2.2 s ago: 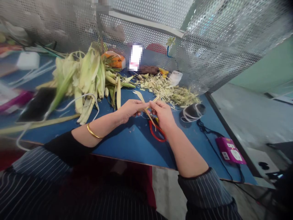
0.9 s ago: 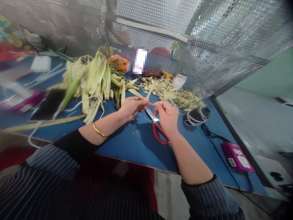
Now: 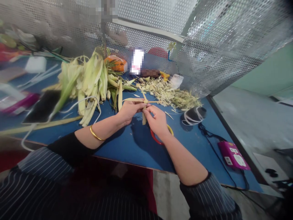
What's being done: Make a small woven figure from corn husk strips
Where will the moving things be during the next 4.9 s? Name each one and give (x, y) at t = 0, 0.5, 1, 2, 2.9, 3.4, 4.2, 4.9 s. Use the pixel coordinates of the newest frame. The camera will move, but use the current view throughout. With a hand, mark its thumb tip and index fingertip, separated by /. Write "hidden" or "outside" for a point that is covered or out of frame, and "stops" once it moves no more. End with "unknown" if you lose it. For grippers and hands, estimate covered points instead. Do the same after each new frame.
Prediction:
woven corn husk strips: (145, 104) (146, 108) (149, 115) (145, 110) (146, 112) stops
left hand: (147, 105)/(147, 102) (148, 108)/(150, 109) (152, 112)/(146, 120) (147, 108)/(144, 112) (148, 110)/(147, 114) stops
right hand: (144, 111)/(146, 117) (156, 101)/(150, 107) (153, 103)/(152, 108) (151, 99)/(149, 104) (151, 99)/(151, 103) (150, 100)/(150, 104) (152, 100)/(151, 103) (154, 100)/(154, 104)

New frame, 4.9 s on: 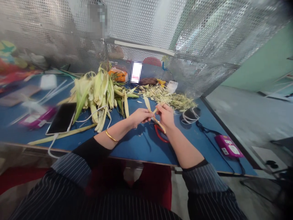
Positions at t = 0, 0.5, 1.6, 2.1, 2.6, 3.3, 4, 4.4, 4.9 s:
woven corn husk strips: (152, 116) (146, 111) (145, 111) (151, 114) (151, 115) (151, 119) (152, 127) (146, 116) (145, 115)
left hand: (154, 115)/(153, 118) (146, 109)/(149, 111) (148, 113)/(147, 110) (151, 115)/(151, 110) (150, 117)/(152, 114) (153, 116)/(153, 118) (158, 125)/(153, 131) (149, 114)/(149, 118) (147, 113)/(150, 112)
right hand: (158, 105)/(157, 108) (151, 107)/(149, 112) (146, 120)/(151, 125) (157, 109)/(157, 111) (156, 110)/(155, 111) (156, 110)/(155, 112) (151, 113)/(155, 119) (149, 120)/(148, 122) (148, 119)/(146, 119)

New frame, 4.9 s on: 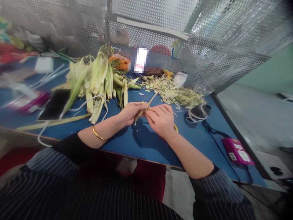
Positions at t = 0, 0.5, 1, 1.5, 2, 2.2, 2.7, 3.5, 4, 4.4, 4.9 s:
woven corn husk strips: (145, 108) (149, 110) (147, 106) (146, 108) (152, 111) (152, 110) (149, 106) (150, 110) (150, 113) (149, 112) (152, 120)
left hand: (148, 106)/(151, 105) (150, 110)/(153, 108) (149, 107)/(149, 104) (147, 107)/(145, 105) (153, 112)/(153, 112) (153, 111)/(151, 109) (148, 107)/(148, 105) (149, 112)/(147, 109) (150, 113)/(146, 110) (150, 113)/(150, 112) (151, 121)/(151, 124)
right hand: (148, 113)/(146, 112) (151, 110)/(151, 112) (151, 108)/(152, 111) (148, 117)/(142, 112) (155, 108)/(155, 110) (155, 106)/(156, 109) (154, 108)/(151, 107) (152, 112)/(154, 118) (150, 114)/(153, 119) (151, 111)/(154, 115) (154, 109)/(153, 113)

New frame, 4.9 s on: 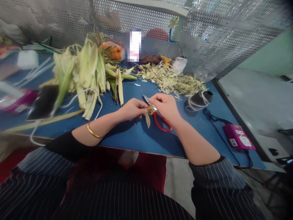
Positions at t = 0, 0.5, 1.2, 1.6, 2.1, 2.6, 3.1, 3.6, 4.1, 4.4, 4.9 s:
woven corn husk strips: (149, 112) (152, 115) (145, 101) (146, 105) (142, 97) (142, 95) (137, 91) (144, 97) (144, 98) (145, 103) (145, 108)
left hand: (148, 113)/(148, 115) (154, 116)/(151, 118) (150, 103)/(144, 109) (150, 108)/(144, 113) (147, 97)/(144, 102) (145, 98)/(144, 99) (140, 91)/(140, 91) (146, 99)/(146, 99) (144, 99)/(144, 100) (149, 102)/(147, 106) (149, 109)/(147, 112)
right hand: (151, 100)/(150, 104) (153, 95)/(153, 100) (154, 91)/(154, 95) (149, 98)/(152, 102) (152, 98)/(153, 101) (142, 106)/(145, 114) (141, 107)/(143, 110) (146, 101)/(148, 108) (150, 94)/(149, 102) (150, 96)/(150, 100) (153, 94)/(153, 91)

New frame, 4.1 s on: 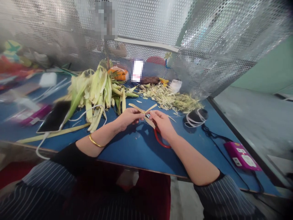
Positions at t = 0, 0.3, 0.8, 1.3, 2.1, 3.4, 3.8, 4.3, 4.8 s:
woven corn husk strips: (145, 114) (147, 119) (147, 124) (148, 126) (149, 122) (145, 113) stops
left hand: (146, 116)/(146, 116) (150, 119)/(149, 122) (150, 125)/(148, 127) (152, 128)/(146, 134) (151, 122)/(151, 125) (146, 113)/(148, 111) (146, 115)/(149, 113) (147, 117)/(148, 117) (146, 110)/(147, 115)
right hand: (151, 112)/(150, 118) (151, 113)/(151, 116) (154, 111)/(154, 108) (150, 117)/(150, 121) (151, 112)/(151, 117) (143, 123)/(143, 129) (147, 117)/(149, 120) (145, 122)/(148, 130) (144, 122)/(148, 129)

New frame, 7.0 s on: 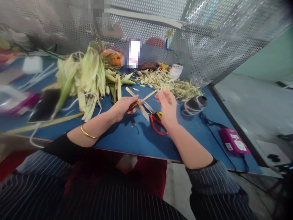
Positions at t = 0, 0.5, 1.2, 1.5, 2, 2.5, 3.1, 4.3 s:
woven corn husk strips: (140, 101) (141, 102) (145, 107) (146, 107) (148, 111) (140, 96) (141, 100) (143, 112)
left hand: (141, 96)/(145, 105) (142, 104)/(143, 105) (143, 98)/(145, 105) (141, 98)/(143, 104) (145, 107)/(145, 106) (139, 97)/(140, 95) (142, 102)/(143, 99) (146, 111)/(146, 114)
right hand: (160, 91)/(160, 91) (141, 110)/(144, 116) (151, 97)/(150, 102) (153, 96)/(151, 102) (150, 97)/(149, 104) (161, 91)/(156, 97) (143, 107)/(143, 113) (147, 102)/(148, 100)

